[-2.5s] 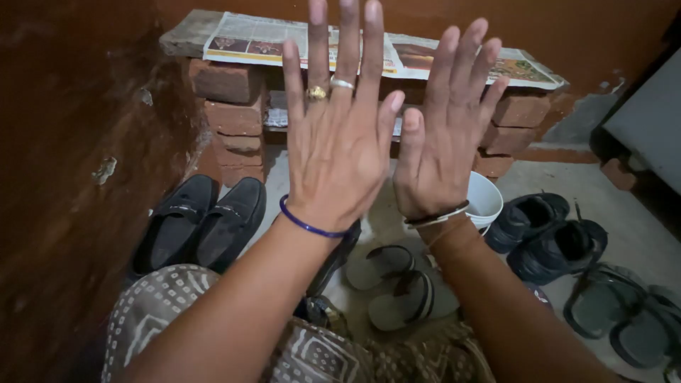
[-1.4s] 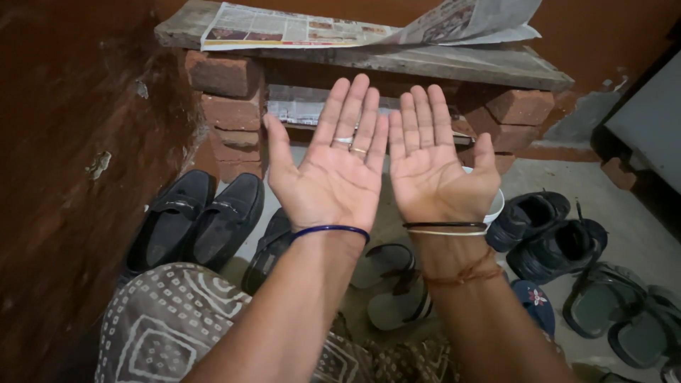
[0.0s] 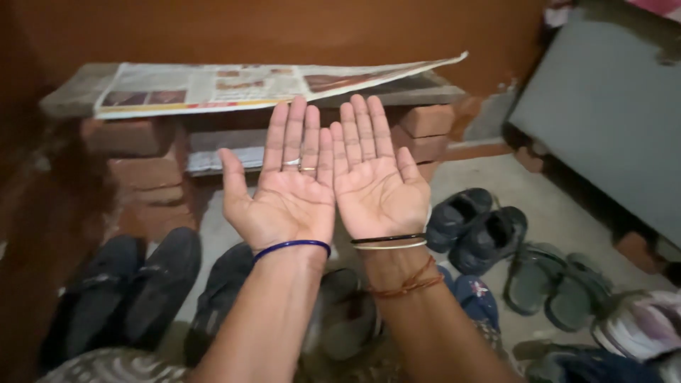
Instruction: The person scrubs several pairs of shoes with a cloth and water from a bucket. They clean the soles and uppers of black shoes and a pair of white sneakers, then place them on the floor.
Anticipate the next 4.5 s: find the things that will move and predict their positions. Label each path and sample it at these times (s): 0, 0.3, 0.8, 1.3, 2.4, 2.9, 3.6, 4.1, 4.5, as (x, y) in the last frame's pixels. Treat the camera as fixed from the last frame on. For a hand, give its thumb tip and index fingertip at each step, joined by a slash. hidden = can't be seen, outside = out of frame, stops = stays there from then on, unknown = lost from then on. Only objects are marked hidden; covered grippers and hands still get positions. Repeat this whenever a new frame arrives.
left hand: (218, 147)/(287, 102) (290, 117)/(355, 82) (386, 48)/(425, 35) (409, 148)/(387, 119) (332, 232)/(316, 200) unknown
right hand: (406, 141)/(371, 96) (464, 126)/(437, 77) (538, 62)/(480, 21) (425, 122)/(399, 108) (343, 231)/(336, 203) (281, 258)/(272, 231) (366, 184)/(370, 178) (374, 214)/(374, 211) (380, 209)/(377, 212)

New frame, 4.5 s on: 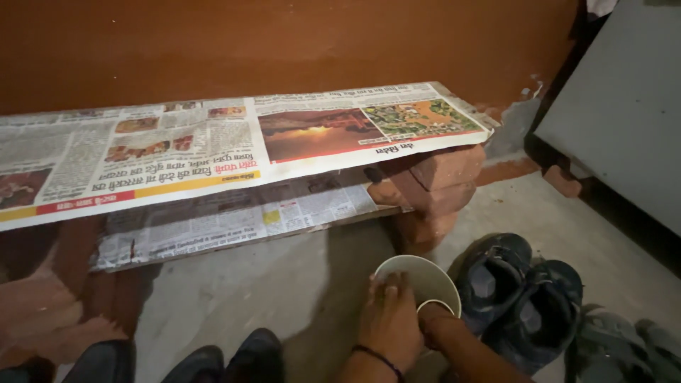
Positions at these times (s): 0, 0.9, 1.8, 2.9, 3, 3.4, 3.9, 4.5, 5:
dark blue patterned cloth: hidden hidden hidden (409, 303) (406, 296) (400, 294) (413, 292) (403, 282) (208, 351)
black loafer with metal buckle: (104, 364) (104, 364) (104, 364) (104, 364) (104, 364) (104, 364) outside outside (207, 316)
left hand: (412, 310)/(402, 271) (420, 271)/(418, 269) (422, 251)/(432, 262) (234, 369)/(231, 330) (221, 379)/(219, 340) outside outside outside outside
right hand: (392, 283)/(386, 284) (420, 264)/(404, 271) (408, 281)/(407, 279) (406, 275)/(410, 263) (404, 273)/(408, 264) (396, 276)/(401, 263) (417, 254)/(423, 260) (409, 246)/(401, 255) (206, 279)/(237, 238)

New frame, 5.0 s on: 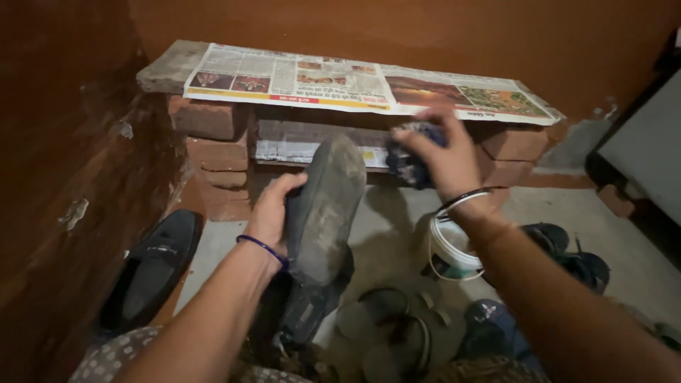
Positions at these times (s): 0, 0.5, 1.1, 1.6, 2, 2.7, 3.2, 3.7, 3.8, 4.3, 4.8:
dark blue patterned cloth: (413, 154) (338, 147) (316, 179) (297, 208) (398, 82) (329, 97) (323, 118) (316, 138) (368, 79) (305, 189) (369, 112)
black loafer with metal buckle: (325, 211) (322, 204) (319, 184) (326, 181) (333, 199) (319, 174) (304, 160) (321, 201) (329, 200) (314, 170) (310, 170)
left hand: (301, 174)/(324, 180) (299, 166)/(333, 174) (292, 158)/(314, 147) (300, 154)/(325, 165) (316, 154)/(333, 152) (291, 128)/(322, 133) (268, 135)/(291, 131) (308, 153)/(321, 152) (315, 157)/(329, 156) (275, 141)/(293, 141) (279, 129)/(294, 133)
right hand: (402, 134)/(416, 121) (327, 150)/(329, 113) (332, 192)/(293, 182) (321, 205)/(283, 191) (386, 90)/(381, 77) (320, 101)/(308, 86) (339, 202)/(302, 192) (328, 148)/(305, 128) (368, 94)/(359, 75) (320, 200)/(279, 172) (362, 106)/(366, 101)

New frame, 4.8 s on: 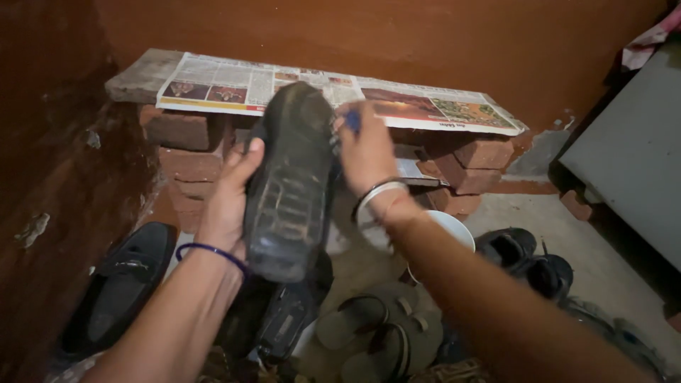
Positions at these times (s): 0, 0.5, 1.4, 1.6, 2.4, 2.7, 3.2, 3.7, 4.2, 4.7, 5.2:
dark blue patterned cloth: (347, 123) (284, 223) (240, 270) (236, 276) (168, 251) (103, 280) (84, 256) (59, 226) outside (6, 70) outside
black loafer with metal buckle: (289, 181) (243, 257) (199, 257) (196, 260) (183, 308) stops
black loafer with metal buckle: (119, 287) (119, 287) (119, 287) (119, 287) (119, 287) (119, 262) (107, 277) (61, 251) (70, 235) (43, 202) outside
left hand: (257, 141)/(273, 144) (261, 221)/(245, 200) (221, 277)/(224, 254) (221, 285)/(217, 263) (164, 270)/(158, 261) (111, 316)/(103, 304) (113, 320)/(104, 309) (90, 255)/(79, 249) outside/(22, 171) outside/(24, 156) outside
right hand: (340, 118)/(344, 113) (256, 188)/(276, 193) (231, 259)/(230, 245) (230, 264)/(225, 254) (163, 249)/(161, 241) (105, 286)/(91, 271) (103, 287)/(102, 278) (57, 240)/(56, 223) outside outside outside

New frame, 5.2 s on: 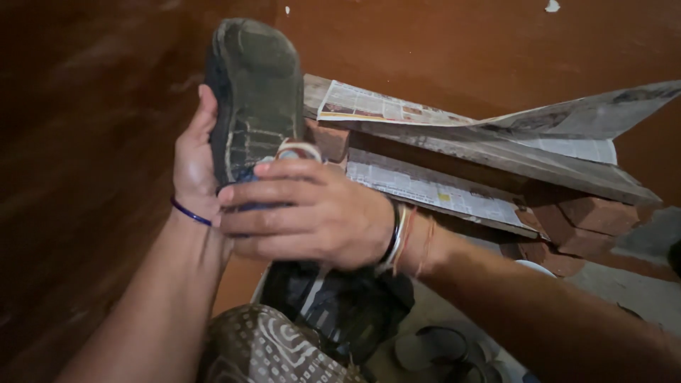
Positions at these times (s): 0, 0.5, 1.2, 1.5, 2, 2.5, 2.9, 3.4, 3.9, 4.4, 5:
dark blue patterned cloth: (271, 170) (305, 90) (286, 85) (364, 28) (278, 149) (253, 194) (248, 235) (251, 252) (261, 238) (239, 237) (127, 319)
black loafer with metal buckle: (255, 117) (292, 150) (304, 178) (315, 165) (236, 140) (227, 166) (226, 210) (233, 237) (247, 239) stops
left hand: (202, 86)/(266, 87) (249, 105)/(308, 125) (268, 120)/(317, 142) (270, 124)/(326, 136) (224, 108)/(243, 111) (240, 198)/(235, 175) (237, 232)/(236, 223) (236, 259)/(246, 236) (250, 266)/(256, 244) (234, 266)/(235, 252) (126, 358)/(123, 336)
right hand: (268, 237)/(238, 240) (326, 103)/(288, 71) (307, 93)/(269, 69) (359, 30)/(361, 16) (265, 140)/(275, 126) (241, 176)/(243, 151) (244, 217)/(240, 202) (245, 236)/(247, 226) (254, 240)/(262, 229) (236, 242)/(247, 230) (110, 323)/(132, 306)

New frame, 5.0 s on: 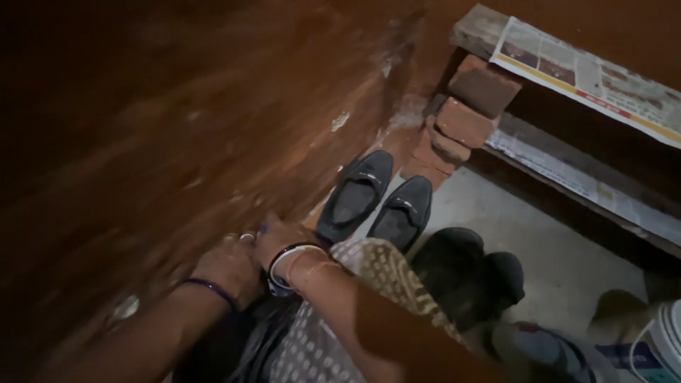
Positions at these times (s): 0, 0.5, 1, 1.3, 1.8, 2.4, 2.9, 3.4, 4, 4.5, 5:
dark blue patterned cloth: (266, 236) (237, 271) (247, 310) (255, 313) (261, 265) (438, 120) (485, 103) (522, 101) outside outside (639, 170)
dark brown leather shoe: hidden (255, 298) (255, 311) (258, 311) (247, 281) (402, 215) (471, 192) (487, 165) (492, 140) (549, 177) (503, 77)
left hand: (260, 273)/(257, 250) (221, 336)/(226, 294) (228, 315)/(243, 288) (228, 316)/(243, 282) (225, 265)/(230, 229) (398, 139)/(415, 88) (495, 198)/(469, 165) (466, 98)/(484, 98) (465, 84)/(499, 97) (519, 66)/(608, 85) (452, 7)/(528, 5)
right hand: (255, 235)/(270, 224) (220, 278)/(243, 260) (243, 305)/(246, 282) (248, 301)/(250, 273) (253, 230)/(259, 223) (436, 143)/(446, 79) (504, 124)/(496, 61) (513, 121)/(532, 77) outside outside (634, 313)/(648, 249)

